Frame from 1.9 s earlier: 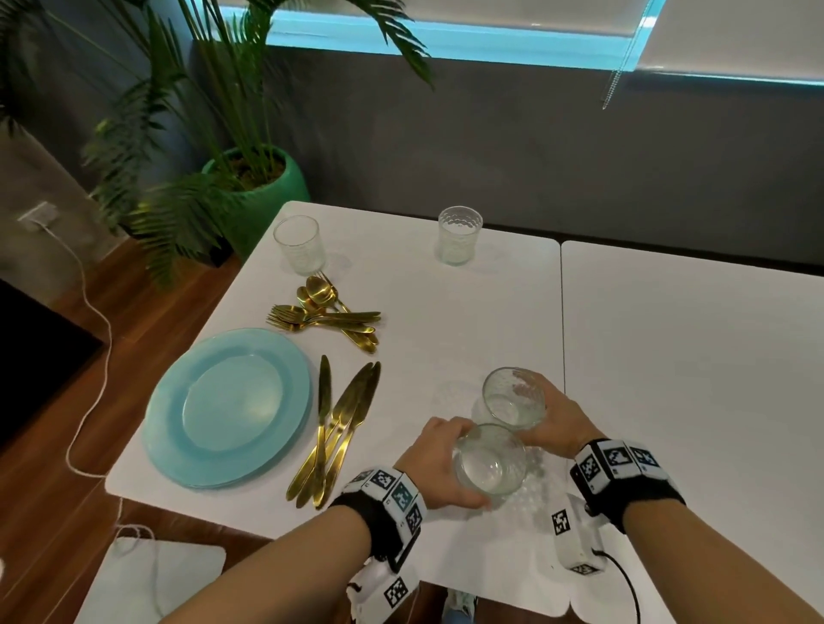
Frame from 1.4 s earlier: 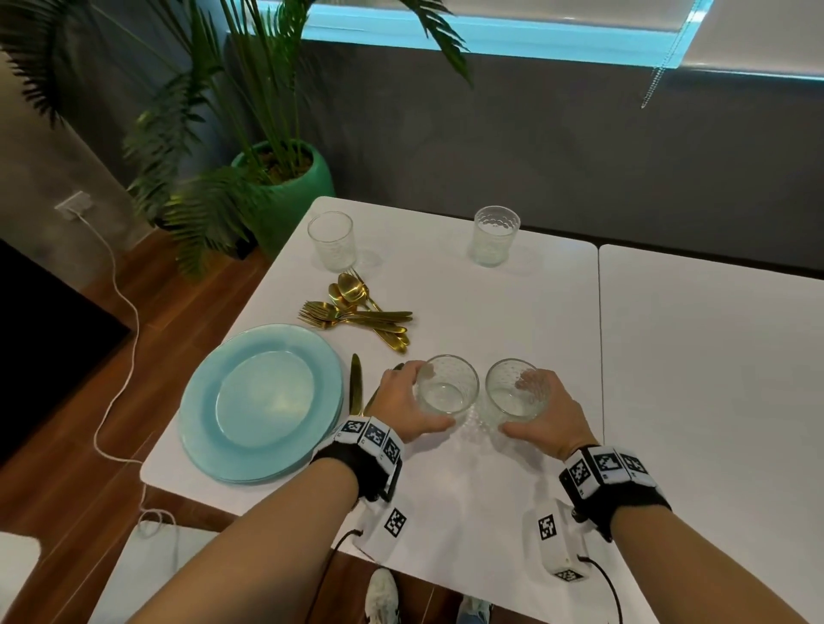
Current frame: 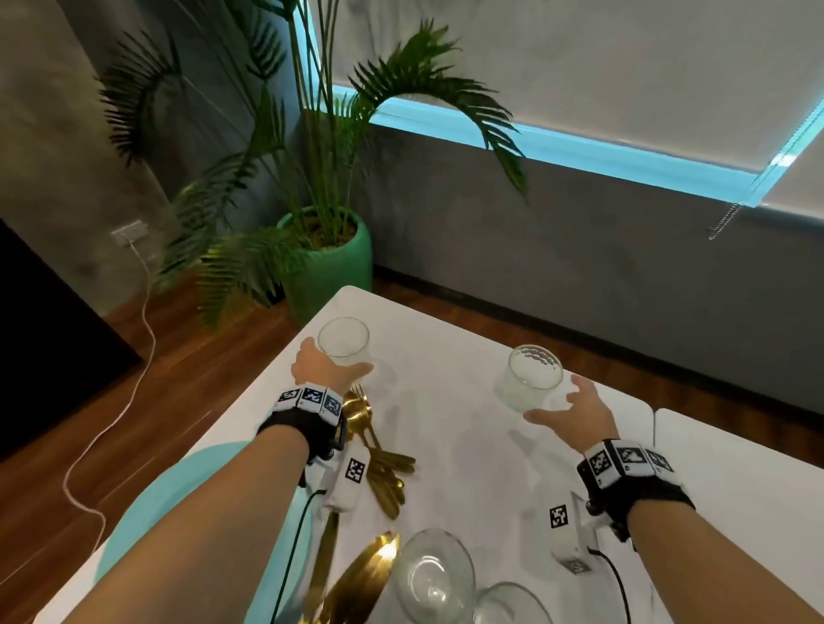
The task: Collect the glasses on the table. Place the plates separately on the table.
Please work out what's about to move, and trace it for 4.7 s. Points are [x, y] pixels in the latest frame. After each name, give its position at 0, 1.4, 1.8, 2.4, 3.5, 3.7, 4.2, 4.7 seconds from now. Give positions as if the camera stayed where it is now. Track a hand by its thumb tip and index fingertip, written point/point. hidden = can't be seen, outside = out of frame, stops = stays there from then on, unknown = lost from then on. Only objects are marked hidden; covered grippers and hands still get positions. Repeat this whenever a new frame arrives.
clear drinking glass: [345, 345] [351, 460] outside outside outside stops
clear drinking glass: [530, 377] [610, 518] outside outside outside outside hidden hidden
turquoise plate: [193, 515] [193, 515] [193, 515] [193, 515] [227, 533] [223, 537] [229, 518] [345, 455]
left hand: [374, 362]/[312, 345] [372, 507]/[345, 419] outside/[378, 598] outside [149, 593]/[149, 547] outside/[148, 593] [135, 524]/[134, 526] [213, 469]/[216, 431]
right hand: [524, 415]/[569, 379] [581, 551]/[621, 491] outside outside outside [400, 590]/[413, 586] [355, 578]/[364, 570] [443, 488]/[483, 461]

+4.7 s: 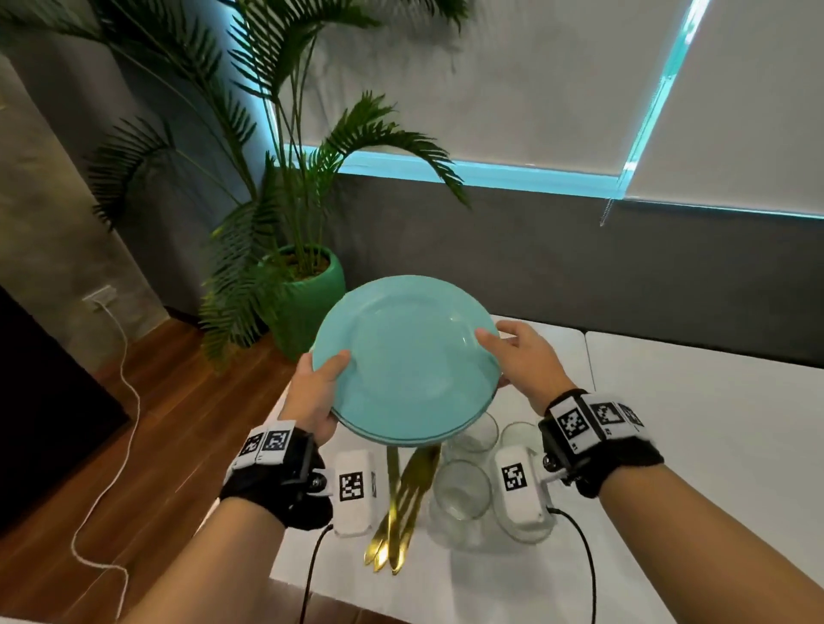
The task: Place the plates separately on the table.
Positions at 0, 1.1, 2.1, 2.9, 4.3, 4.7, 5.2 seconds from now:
turquoise plate: [407, 359] [681, 351] [700, 375] [684, 381] [627, 408] [555, 346] [574, 353]
turquoise plate: hidden hidden hidden hidden [682, 398] [661, 395] [646, 400]
left hand: [350, 355]/[339, 343] [659, 312]/[635, 328] [681, 336]/[658, 344] [665, 341]/[644, 347] [617, 362]/[605, 367] [546, 335]/[522, 345] [557, 338]/[537, 346]
right hand: [478, 329]/[491, 327] outside outside outside [742, 390]/[754, 395] [727, 415]/[710, 422] [684, 424]/[673, 425]

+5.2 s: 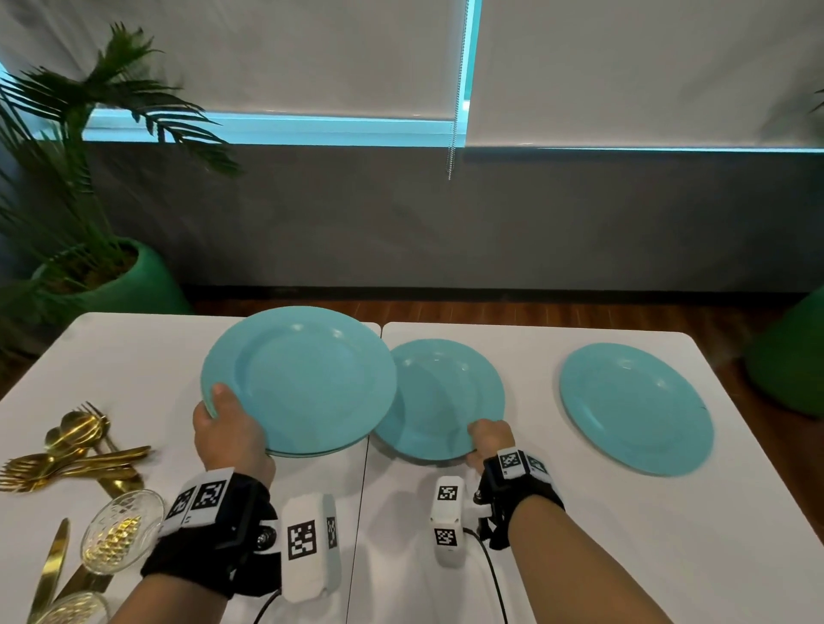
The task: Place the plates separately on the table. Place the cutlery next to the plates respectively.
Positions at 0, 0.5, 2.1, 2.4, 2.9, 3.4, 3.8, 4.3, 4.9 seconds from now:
turquoise plate: [300, 380] [313, 388] [430, 548] [420, 561] [426, 564] outside [425, 616] [419, 622] [438, 614]
turquoise plate: [440, 400] [432, 392] [417, 389] stops
left hand: [215, 385]/[219, 389] [227, 385]/[235, 386] [347, 501]/[360, 506] [336, 510]/[349, 511] [346, 512]/[359, 515] [357, 567]/[354, 584] [330, 564]/[322, 571] [314, 549]/[310, 582] outside
right hand: [469, 428]/[468, 426] [454, 418]/[471, 419] outside outside outside outside outside outside [255, 495]/[240, 509]

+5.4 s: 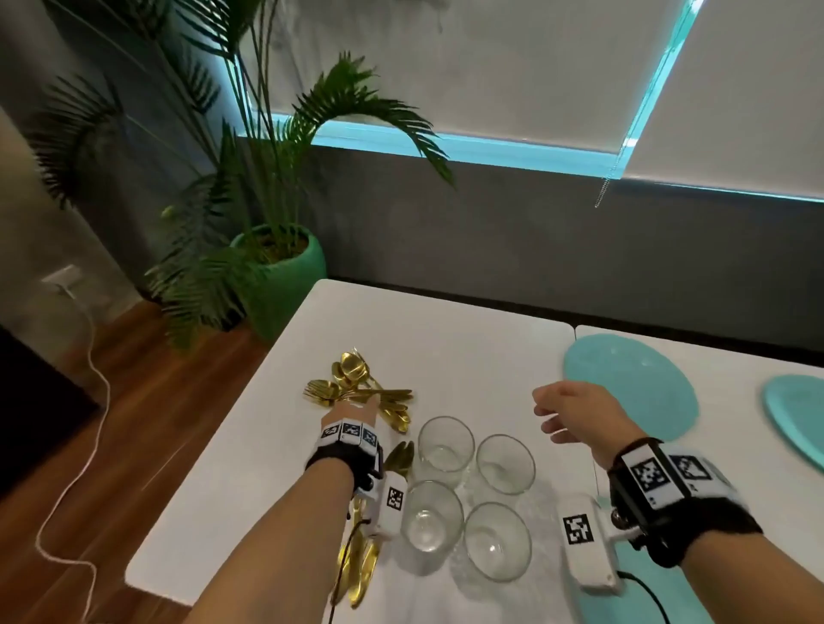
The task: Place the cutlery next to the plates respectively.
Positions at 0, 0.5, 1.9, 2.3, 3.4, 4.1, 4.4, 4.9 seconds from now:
bunch of gold forks and spoons: [358, 389] [354, 385] [599, 384] [750, 479] [484, 417] [488, 431] [496, 433] [541, 434]
gold fork: hidden hidden hidden hidden [555, 562] [555, 566] [559, 569] [564, 548]
left hand: [372, 402]/[354, 405] [383, 392]/[373, 394] [615, 378]/[635, 393] [767, 477]/[803, 485] [501, 418]/[504, 418] [504, 429]/[512, 433] [513, 434]/[516, 434] [557, 437]/[560, 438]
right hand: [538, 395]/[533, 401] [553, 380]/[547, 385] [621, 379]/[611, 401] [762, 475]/[775, 492] [549, 545]/[555, 540] [571, 561]/[570, 553] [572, 557]/[575, 549] [599, 497]/[606, 507]

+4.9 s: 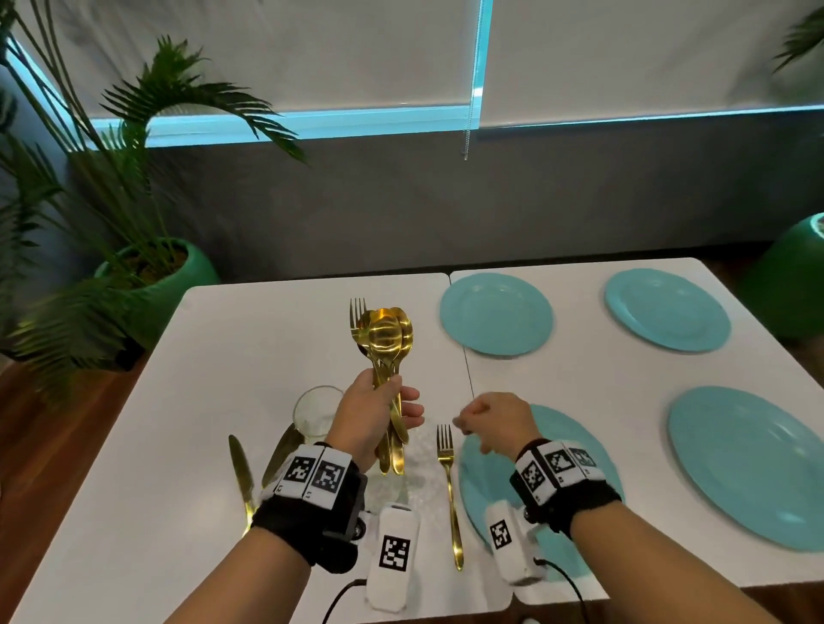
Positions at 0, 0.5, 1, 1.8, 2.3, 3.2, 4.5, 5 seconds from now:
bunch of gold forks and spoons: [385, 377] [530, 379] [541, 382] [566, 386] [607, 396] [684, 377] stops
gold spoon: hidden [577, 362] [657, 467] [657, 477] stops
gold spoon: hidden hidden hidden hidden [639, 387] outside outside outside
left hand: [396, 375]/[402, 375] [545, 380]/[562, 382] [553, 390]/[566, 388] [573, 389]/[581, 387] [625, 401]/[620, 394] [695, 386]/[697, 382] [694, 390]/[701, 388] [699, 389]/[706, 387]
right hand: [455, 417]/[461, 423] [541, 379]/[556, 387] [632, 466]/[645, 487] [625, 419]/[629, 436] [630, 396]/[636, 401] outside outside outside

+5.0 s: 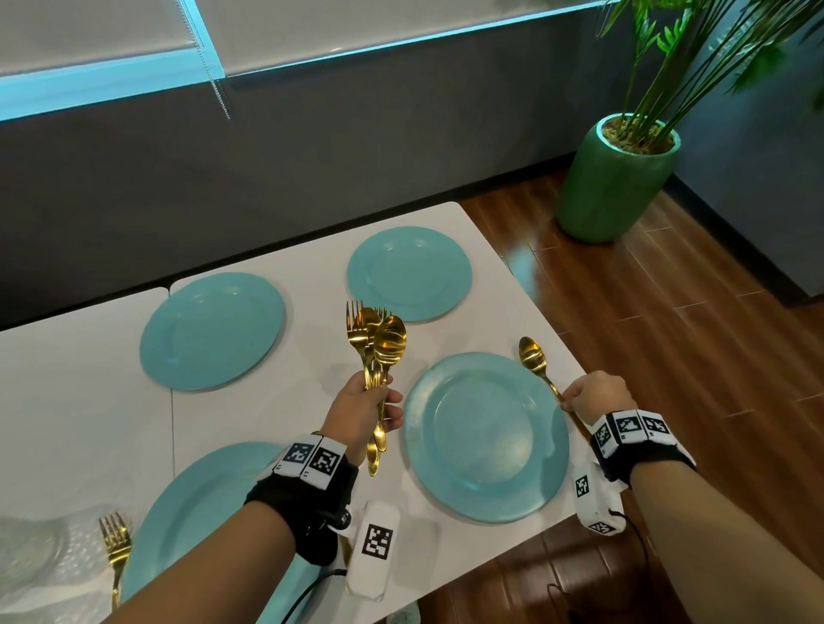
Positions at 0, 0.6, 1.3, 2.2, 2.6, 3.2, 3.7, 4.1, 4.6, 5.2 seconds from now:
bunch of gold forks and spoons: [375, 376] [364, 379] [313, 393] [262, 456] [232, 453] [241, 446] [247, 449] [232, 447] [277, 378] [299, 286]
gold fork: hidden hidden hidden [307, 420] [376, 436] [417, 453] [426, 446] [423, 457] [419, 471] [419, 471]
gold spoon: hidden hidden hidden hidden hidden hidden hidden [248, 447] [306, 403] [453, 274]
left hand: [383, 385]/[394, 378] [372, 388]/[382, 379] [326, 409]/[337, 391] [264, 460]/[292, 440] [241, 451]/[252, 457] [243, 447]/[261, 439] [245, 452]/[265, 439] [237, 445]/[248, 434] [287, 391]/[298, 379] [311, 289]/[316, 286]
right hand: [565, 401]/[564, 402] [542, 407]/[555, 407] [308, 391]/[324, 396] [264, 457]/[258, 467] [351, 460]/[345, 470] [412, 467]/[416, 467] [414, 469]/[421, 468] [325, 436]/[333, 435] [299, 392]/[311, 398] [450, 267]/[456, 268]

